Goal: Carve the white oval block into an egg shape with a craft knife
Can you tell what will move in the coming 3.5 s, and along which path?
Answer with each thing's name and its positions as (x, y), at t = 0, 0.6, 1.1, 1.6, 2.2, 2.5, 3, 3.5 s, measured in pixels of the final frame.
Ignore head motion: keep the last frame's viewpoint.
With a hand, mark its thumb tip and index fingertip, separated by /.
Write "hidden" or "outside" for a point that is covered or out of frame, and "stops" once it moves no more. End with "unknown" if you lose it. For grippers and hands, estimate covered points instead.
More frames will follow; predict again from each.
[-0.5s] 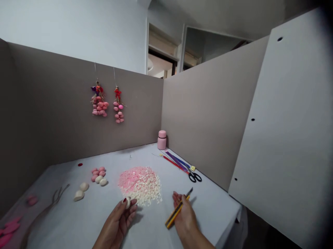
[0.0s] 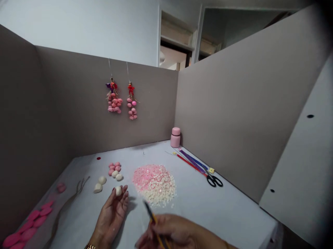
white oval block: (119, 190) (117, 191) (91, 191) (94, 191) (114, 189) (133, 177) (145, 178) (135, 183)
yellow and black craft knife: (156, 223) (162, 211) (144, 192) (139, 188) (165, 203) (151, 216) (171, 183) (171, 205)
left hand: (119, 192)/(122, 188) (116, 192)/(120, 187) (90, 193)/(95, 186) (94, 191)/(97, 186) (115, 188)/(118, 183) (131, 177)/(136, 170) (146, 175)/(146, 173) (136, 181)/(139, 180)
right hand: (150, 222)/(153, 233) (152, 211)/(152, 213) (132, 178)/(130, 179) (135, 174)/(132, 175) (152, 196)/(155, 206) (142, 223)/(154, 227) (162, 177)/(163, 191) (170, 209)/(175, 213)

